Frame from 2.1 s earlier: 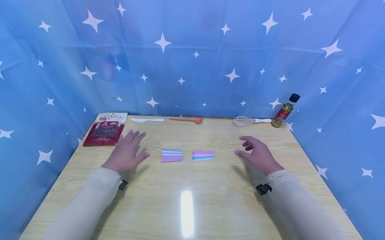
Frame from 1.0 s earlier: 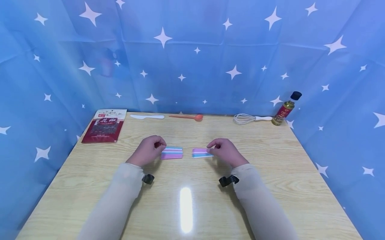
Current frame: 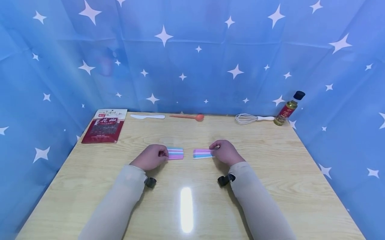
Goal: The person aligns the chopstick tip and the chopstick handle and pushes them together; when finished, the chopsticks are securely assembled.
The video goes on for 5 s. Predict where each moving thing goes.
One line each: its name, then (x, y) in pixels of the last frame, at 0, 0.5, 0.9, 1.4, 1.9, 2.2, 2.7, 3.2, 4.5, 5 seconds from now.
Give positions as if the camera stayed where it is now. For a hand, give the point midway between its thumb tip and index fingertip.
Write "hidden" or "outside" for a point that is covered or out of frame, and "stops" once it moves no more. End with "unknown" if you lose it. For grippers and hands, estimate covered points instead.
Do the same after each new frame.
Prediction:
pink chopstick handle: (174, 159) (174, 159) (174, 159) (174, 160) (177, 153) (179, 147) stops
pink chopstick tip: (203, 149) (203, 149) (203, 149) (204, 148) (201, 142) (200, 141) (198, 142) stops
left hand: (172, 159) (171, 159) (170, 160) (170, 161) (174, 155) (176, 151) (175, 149) (175, 148) (175, 146) (174, 145)
right hand: (216, 151) (216, 151) (217, 153) (217, 150) (212, 143) stops

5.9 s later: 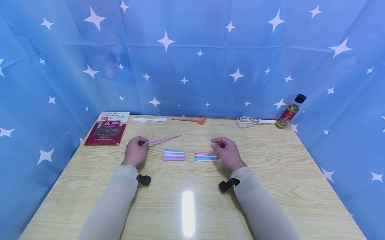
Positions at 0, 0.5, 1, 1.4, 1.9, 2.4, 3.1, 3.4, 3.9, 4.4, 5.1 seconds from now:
pink chopstick handle: (174, 160) (174, 160) (174, 160) (174, 160) (175, 159) (175, 160) (177, 155) (179, 152) stops
left hand: (152, 142) (154, 142) (170, 154) (170, 159) (169, 160) (169, 162) (173, 157) (174, 155) stops
right hand: (217, 143) (217, 145) (215, 152) (216, 154) (216, 155) (217, 156) (217, 155) (211, 152) stops

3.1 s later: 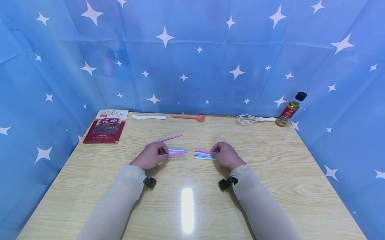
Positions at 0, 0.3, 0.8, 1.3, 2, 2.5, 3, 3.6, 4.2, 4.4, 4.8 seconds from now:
pink chopstick handle: (176, 153) (178, 151) (178, 149) (179, 151) (178, 150) (177, 147) (177, 147) (158, 135) (154, 137) stops
pink chopstick tip: (204, 151) (200, 148) (198, 148) (198, 150) (197, 149) (197, 147) (196, 147) (178, 131) (171, 133) stops
left hand: (172, 155) (174, 153) (174, 152) (174, 153) (175, 150) (175, 148) (174, 147) (155, 137) (148, 138) stops
right hand: (216, 153) (211, 150) (210, 150) (210, 151) (210, 150) (210, 147) (208, 147) (212, 144) (212, 145) (212, 145) (215, 148)

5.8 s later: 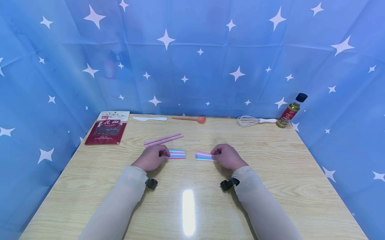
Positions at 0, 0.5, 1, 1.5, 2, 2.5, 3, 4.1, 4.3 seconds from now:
pink chopstick handle: (176, 158) (176, 159) (178, 153) (180, 150) (181, 151) (178, 150) (178, 150) (156, 139) (157, 139)
pink chopstick tip: (204, 153) (205, 154) (202, 150) (199, 150) (199, 151) (198, 150) (197, 150) (174, 135) (174, 135)
left hand: (173, 157) (172, 161) (174, 154) (175, 151) (176, 153) (176, 150) (176, 151) (151, 141) (150, 140)
right hand: (217, 156) (218, 157) (213, 151) (210, 150) (210, 151) (211, 150) (210, 151) (211, 147) (211, 147)

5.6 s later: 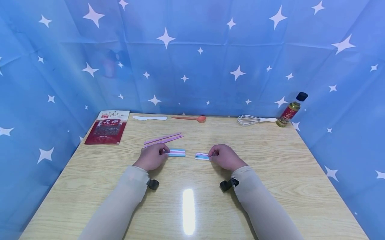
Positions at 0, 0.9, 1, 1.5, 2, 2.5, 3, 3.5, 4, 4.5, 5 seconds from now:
pink chopstick handle: (177, 153) (176, 152) (176, 153) (176, 153) (176, 153) (176, 152) (179, 148) (178, 148) (178, 150) (174, 146) (159, 141)
pink chopstick tip: (202, 155) (202, 155) (202, 155) (202, 155) (203, 154) (204, 152) (198, 148) (198, 148) (197, 151) (195, 146) (176, 136)
left hand: (173, 154) (171, 155) (171, 156) (171, 156) (171, 156) (172, 153) (176, 149) (176, 149) (177, 151) (171, 146) (154, 140)
right hand: (214, 158) (215, 159) (215, 159) (214, 157) (215, 158) (214, 155) (209, 151) (208, 151) (208, 151) (209, 147) (210, 146)

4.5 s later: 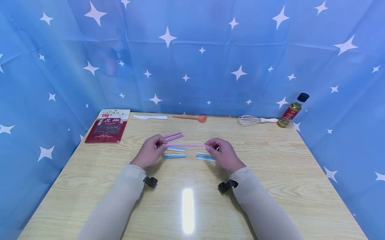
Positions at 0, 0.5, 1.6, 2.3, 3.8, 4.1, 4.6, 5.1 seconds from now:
pink chopstick handle: (175, 145) (160, 140) stops
pink chopstick tip: (196, 145) (176, 135) stops
blue chopstick handle: (176, 157) (176, 157) (176, 157) (177, 158) (182, 151) stops
blue chopstick tip: (205, 157) (205, 157) (205, 157) (205, 157) (199, 151) stops
left hand: (171, 145) (155, 139) (169, 149) (173, 160) (176, 153) stops
right hand: (210, 147) (211, 146) (213, 152) (215, 159) (209, 153) stops

